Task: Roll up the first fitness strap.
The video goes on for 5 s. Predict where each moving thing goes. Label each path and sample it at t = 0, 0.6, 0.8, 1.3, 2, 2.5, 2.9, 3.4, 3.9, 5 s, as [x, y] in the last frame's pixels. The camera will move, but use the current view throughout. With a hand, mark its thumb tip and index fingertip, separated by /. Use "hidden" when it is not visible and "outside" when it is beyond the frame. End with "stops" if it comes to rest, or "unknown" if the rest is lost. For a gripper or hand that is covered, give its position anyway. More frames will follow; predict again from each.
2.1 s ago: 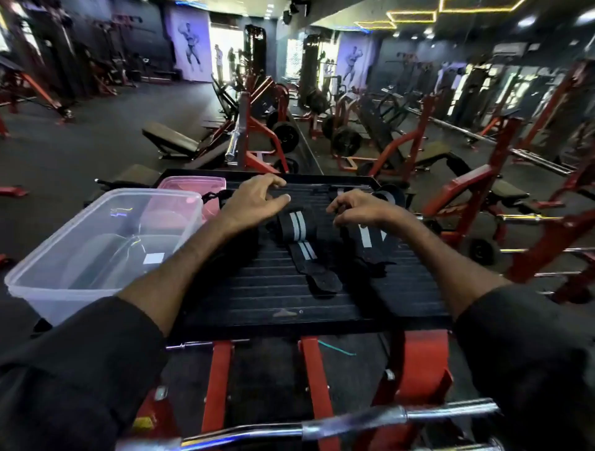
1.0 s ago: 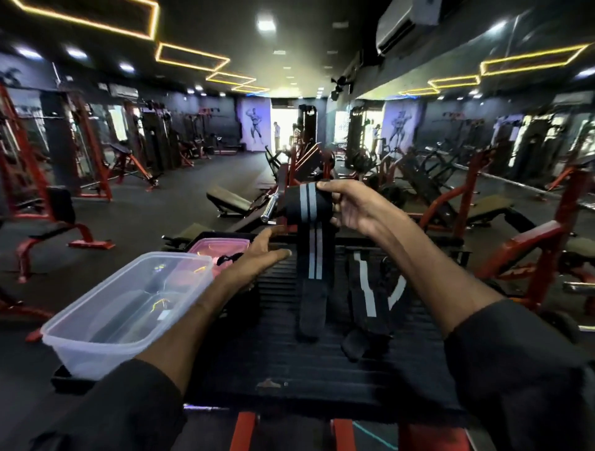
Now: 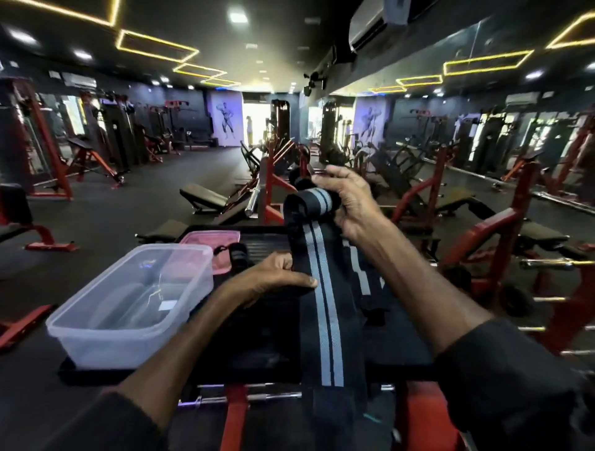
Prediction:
black strap with two gray stripes: [319, 279] [322, 323] [323, 326] [322, 324] [321, 330] [322, 334] [323, 338] [323, 335] [324, 340] [325, 348]
left hand: [318, 287]/[301, 280] [319, 288]/[313, 257] [310, 277]/[306, 259] [298, 259]/[300, 258] [303, 264]/[303, 261] [302, 276]/[299, 265] [307, 280]/[308, 275] [305, 285]/[304, 272] [310, 288]/[311, 280] [310, 313]/[309, 291]
right hand: [312, 191]/[323, 178] [314, 259]/[317, 254] [319, 260]/[318, 258] [316, 257]/[315, 249] [315, 267]/[315, 261] [313, 261]/[309, 268] [316, 273]/[312, 269] [317, 269]/[313, 266] [321, 284]/[316, 276] [323, 300]/[317, 287]

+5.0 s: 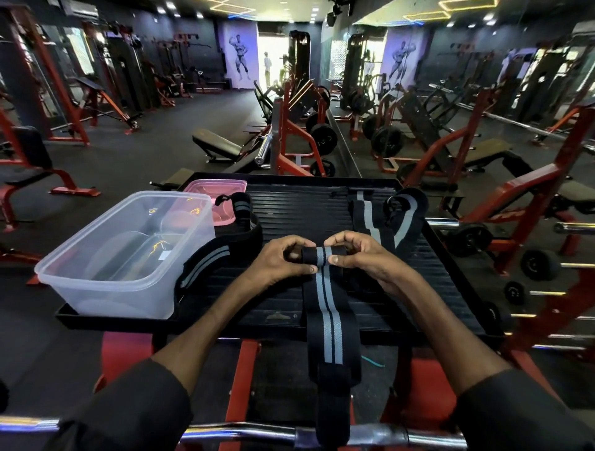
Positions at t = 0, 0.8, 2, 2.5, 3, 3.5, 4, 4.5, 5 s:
black strap with two gray stripes: [327, 307] [323, 300] [307, 281] [306, 279] [306, 280] [306, 263] [305, 257] [310, 253] [310, 245]
left hand: [314, 271]/[314, 247] [311, 258]/[313, 246] [300, 268]/[300, 247] [302, 271]/[303, 243] [302, 290]/[301, 259] [303, 269]/[303, 246] [305, 277]/[302, 251] [306, 275]/[305, 238] [305, 263]/[303, 233]
right hand: [328, 258]/[323, 244] [320, 254]/[318, 243] [317, 256]/[312, 240] [313, 250]/[312, 248] [315, 270]/[309, 248] [311, 257]/[311, 244] [320, 276]/[309, 237] [309, 258]/[310, 239] [314, 265]/[309, 225]

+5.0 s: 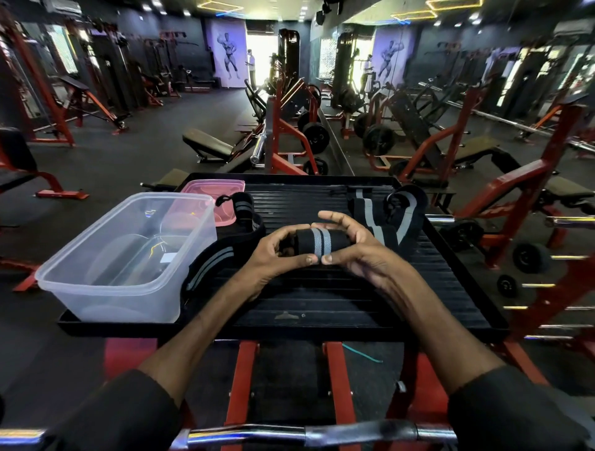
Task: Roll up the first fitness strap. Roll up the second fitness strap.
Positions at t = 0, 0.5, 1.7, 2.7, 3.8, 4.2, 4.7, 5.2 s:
black strap with two gray stripes: [319, 244] [315, 248] [342, 264] [338, 268] stops
black strap with two gray stripes: [228, 250] [228, 250] [228, 250] [220, 218] [268, 276] [272, 272] [276, 279] [275, 278]
left hand: [312, 262]/[309, 232] [305, 270]/[305, 241] [274, 236]/[276, 219] [190, 196]/[194, 181] [252, 224]/[267, 237] [259, 229]/[262, 237] [266, 226]/[270, 233] [259, 217]/[264, 210]
right hand: [322, 264]/[315, 224] [317, 278]/[311, 233] [331, 268]/[326, 231] [260, 226]/[261, 216] [292, 296]/[279, 289] [304, 283]/[280, 276] [274, 205]/[272, 202] [274, 221]/[267, 209]

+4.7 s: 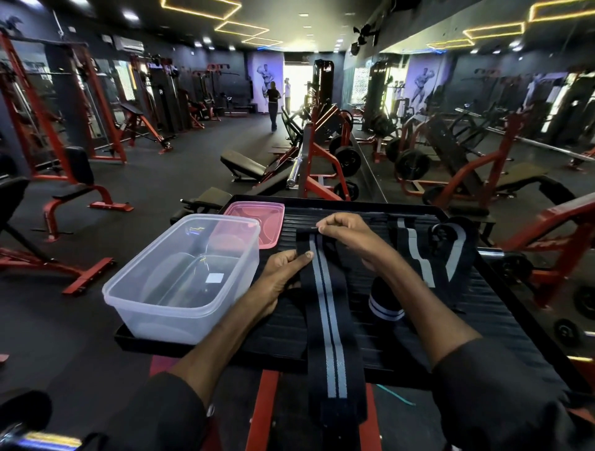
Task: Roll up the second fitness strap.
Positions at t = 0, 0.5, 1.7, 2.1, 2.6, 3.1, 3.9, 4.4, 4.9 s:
black strap with two gray stripes: [326, 312] [326, 312] [330, 310] [333, 313] [333, 317] [334, 322] [329, 326] [326, 325] [320, 312]
left hand: [313, 254]/[315, 260] [305, 244]/[310, 237] [315, 244]/[315, 232] [319, 248]/[318, 234] [315, 255]/[313, 237] [320, 260]/[320, 250] [312, 275]/[312, 264] [312, 283]/[310, 262] [310, 270]/[316, 260]
right hand: [321, 233]/[318, 229] [321, 249]/[314, 237] [334, 237]/[329, 231] [338, 234]/[333, 222] [333, 236]/[329, 244] [335, 265]/[331, 249] [321, 261]/[319, 256] [319, 258]/[316, 253] [322, 257]/[320, 251]

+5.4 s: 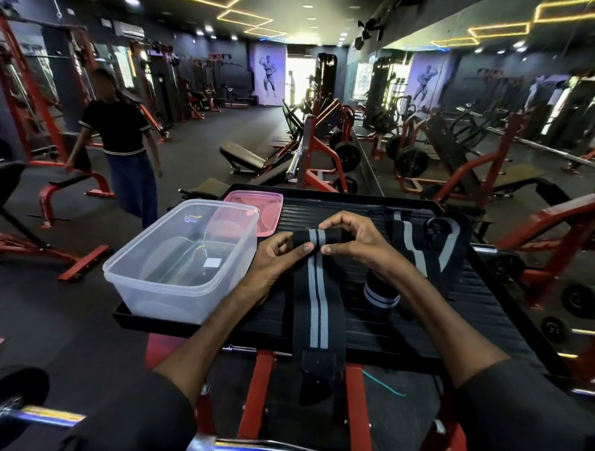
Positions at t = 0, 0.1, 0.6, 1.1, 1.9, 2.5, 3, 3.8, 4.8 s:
black strap with two gray stripes: [317, 286] [316, 285] [305, 270] [319, 278] [316, 273] [311, 263] [317, 264] [322, 250] [319, 246]
left hand: [309, 248]/[310, 240] [309, 248]/[308, 239] [304, 233]/[299, 219] [310, 254]/[309, 238] [308, 241]/[310, 236] [306, 248]/[301, 225] [311, 247]/[310, 235] [302, 210]/[319, 213] [311, 250]/[306, 226]
right hand: [324, 252]/[322, 231] [324, 248]/[320, 228] [321, 219]/[317, 218] [323, 254]/[320, 233] [318, 243]/[318, 231] [320, 223]/[312, 233] [323, 253]/[323, 228] [322, 214]/[312, 216] [324, 220]/[319, 223]

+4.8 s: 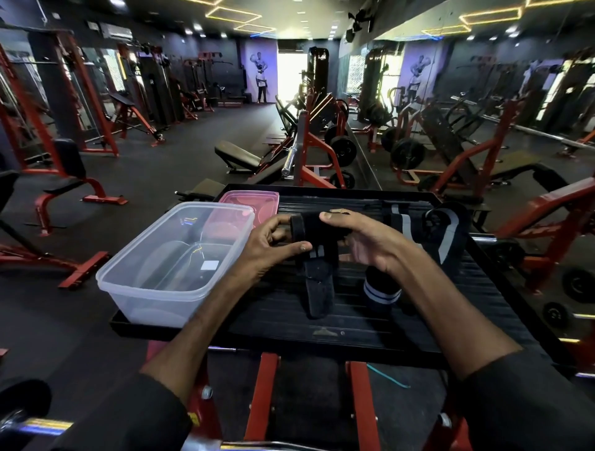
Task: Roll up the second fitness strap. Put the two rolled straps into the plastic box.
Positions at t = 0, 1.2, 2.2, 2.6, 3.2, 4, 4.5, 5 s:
black strap with two gray stripes: [382, 285] [382, 285] [382, 285] [382, 285] [382, 285] [389, 289] [375, 251] [206, 219]
black strap with two gray stripes: [316, 244] [311, 230] [316, 228] [315, 245] [317, 247] [329, 268] [320, 246] [157, 223]
left hand: [308, 248]/[302, 224] [308, 235]/[305, 219] [312, 235]/[305, 213] [318, 264]/[314, 229] [305, 268]/[297, 242] [341, 285]/[334, 255] [330, 262]/[322, 231] [176, 229]/[158, 207]
right hand: [320, 217]/[316, 220] [318, 218]/[310, 227] [315, 238]/[312, 223] [316, 277]/[320, 242] [318, 268]/[319, 236] [389, 306]/[373, 254] [353, 257]/[356, 229] [208, 228]/[214, 195]

